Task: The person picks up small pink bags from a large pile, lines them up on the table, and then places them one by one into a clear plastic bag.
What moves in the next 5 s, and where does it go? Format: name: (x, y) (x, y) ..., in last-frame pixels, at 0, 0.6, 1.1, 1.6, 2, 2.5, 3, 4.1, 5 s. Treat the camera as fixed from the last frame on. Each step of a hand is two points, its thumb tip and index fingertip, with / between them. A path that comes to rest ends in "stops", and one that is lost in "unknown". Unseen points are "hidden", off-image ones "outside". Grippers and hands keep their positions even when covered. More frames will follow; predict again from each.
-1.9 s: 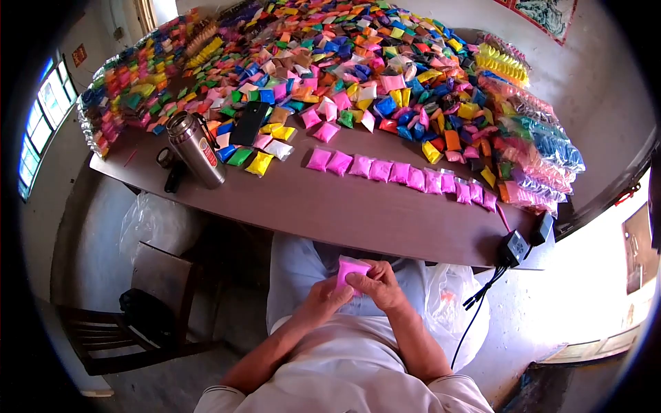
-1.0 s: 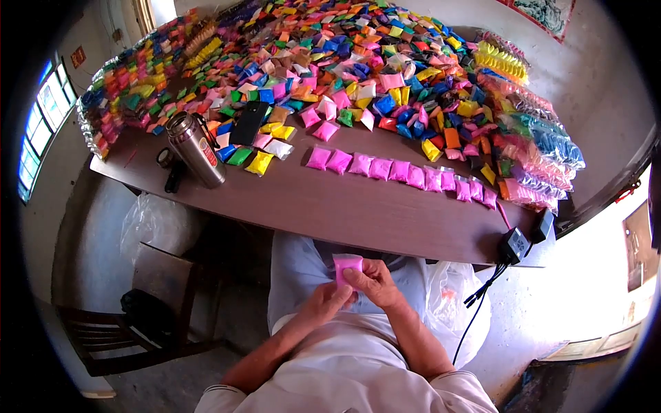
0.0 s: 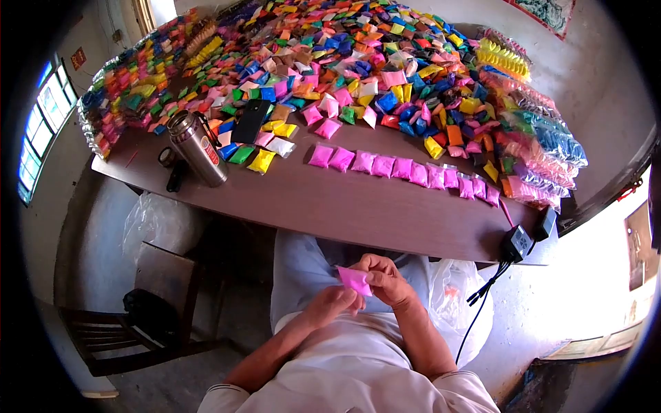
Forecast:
left hand: (350, 289)/(358, 305) (351, 287)/(354, 295) (348, 286)/(353, 300) (345, 284)/(350, 298) (348, 283)/(351, 297) (345, 281)/(349, 296) (338, 277)/(346, 291) (344, 282)/(345, 300) (343, 280)/(347, 299)
right hand: (369, 272)/(358, 272) (349, 278)/(348, 273) (352, 273)/(347, 278) (352, 273)/(346, 279) (349, 272)/(347, 283) (354, 267)/(350, 275) (351, 273)/(349, 280) (350, 265)/(341, 272) (352, 270)/(346, 282)

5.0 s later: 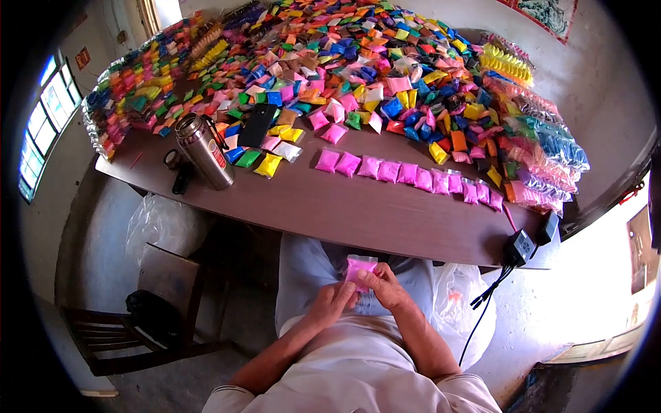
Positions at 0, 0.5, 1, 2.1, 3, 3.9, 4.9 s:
small pink bag: (360, 272) (356, 268) (339, 191) (307, 155) (307, 155) (307, 155) (303, 160)
left hand: (350, 284)/(352, 302) (348, 284)/(352, 299) (343, 283)/(343, 299) (332, 276)/(339, 293) (334, 264)/(336, 281) (301, 245)/(298, 237) (315, 242)/(307, 230)
right hand: (359, 273)/(353, 285) (353, 272)/(347, 278) (336, 195)/(342, 202) (329, 145)/(328, 142) (330, 216)/(327, 206) (327, 222)/(327, 209) (297, 192)/(308, 168)

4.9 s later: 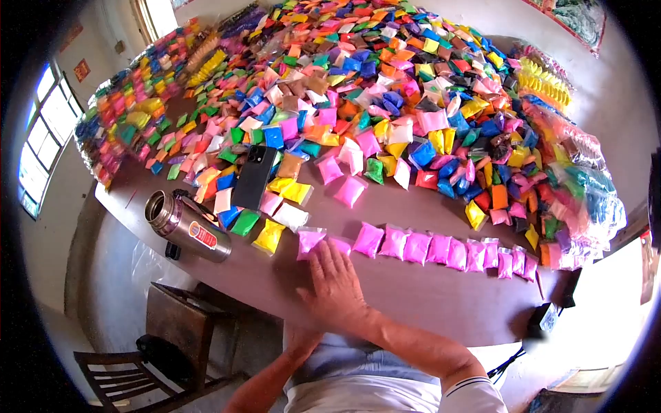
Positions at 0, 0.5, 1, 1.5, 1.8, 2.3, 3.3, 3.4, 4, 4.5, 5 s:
small pink bag: (368, 240) (368, 240) (368, 240) (368, 240) (370, 240) (355, 250) stops
small pink bag: (393, 243) (393, 243) (393, 243) (393, 243) (395, 244) (380, 249) stops
right hand: (304, 288)/(317, 255) (337, 291)/(345, 260) (302, 280)/(310, 239) (302, 285)/(313, 246) (335, 267)/(354, 231) (343, 278)/(366, 244) (438, 273)/(463, 252) (432, 275)/(458, 254) (466, 269)/(489, 253) (525, 262)/(534, 253) (517, 263)/(531, 251)

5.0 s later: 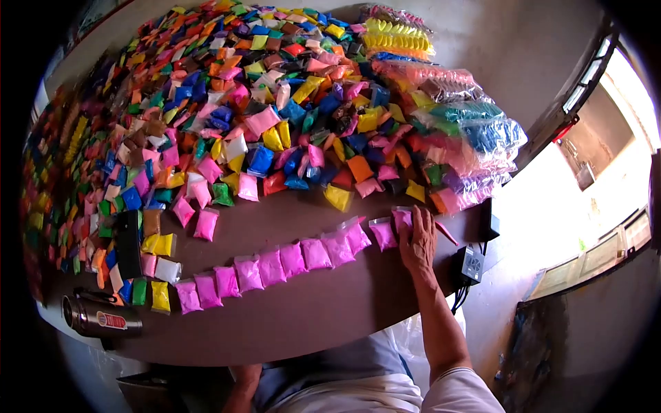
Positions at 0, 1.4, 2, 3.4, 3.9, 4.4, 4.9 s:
long clear plastic bag: hidden hidden hidden (417, 334) (408, 332) (340, 363) (317, 392)
left hand: (257, 344)/(246, 336) (271, 341)/(260, 331) (266, 340)/(256, 331) (295, 347)/(283, 341) (315, 366)/(314, 370) (303, 401)/(314, 392) (287, 406)/(303, 397)
right hand: (405, 226)/(416, 208) (412, 341)/(413, 339) (408, 336)/(416, 322) (431, 346)/(411, 346) (442, 337)/(438, 329) (353, 376)/(355, 364) outside

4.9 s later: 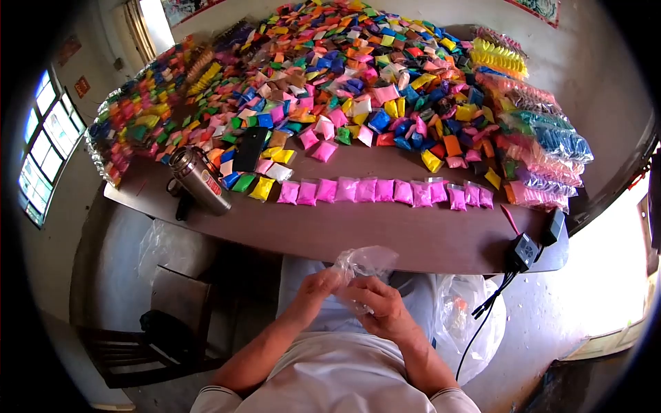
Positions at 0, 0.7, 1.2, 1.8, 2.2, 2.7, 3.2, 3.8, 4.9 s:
long clear plastic bag: (364, 271) (386, 278) (401, 269) (379, 230) (388, 235) (386, 228) (391, 233) (388, 231) (392, 241)
left hand: (330, 276)/(345, 284) (336, 285)/(342, 285) (331, 276)/(335, 282) (327, 240)/(335, 256) (332, 236)/(337, 247) (330, 232)/(328, 229) (331, 235)/(330, 234) (342, 238)/(334, 233) (339, 244)/(339, 238)
right hand: (353, 307)/(347, 293) (420, 280)/(426, 268) (461, 250)/(458, 245) (381, 260)/(386, 248) (357, 262)/(354, 250) (354, 262)/(348, 247) (339, 262)/(337, 252) (339, 266)/(333, 247) (337, 258)/(335, 248)

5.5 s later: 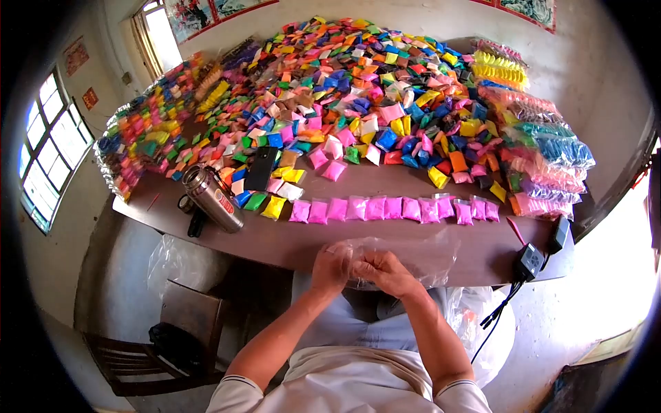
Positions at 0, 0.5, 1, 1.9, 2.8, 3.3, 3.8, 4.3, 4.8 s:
long clear plastic bag: (401, 260) (391, 253) (384, 258) (398, 251) (397, 251) (393, 251) (396, 252) (395, 256) (395, 250)
left hand: (350, 259)/(351, 253) (347, 251)/(345, 247) (325, 247)/(325, 245) (340, 253)/(339, 248) (340, 253)/(339, 250) (336, 249)/(338, 247) (334, 251)/(336, 252) (337, 254)/(339, 251) (340, 253)/(340, 253)
right hand: (356, 267)/(355, 270) (467, 254)/(473, 245) (421, 264)/(418, 261) (352, 274)/(353, 261) (347, 266)/(341, 258) (342, 273)/(341, 263) (351, 275)/(348, 266) (513, 203)/(512, 201) (495, 209)/(501, 215)

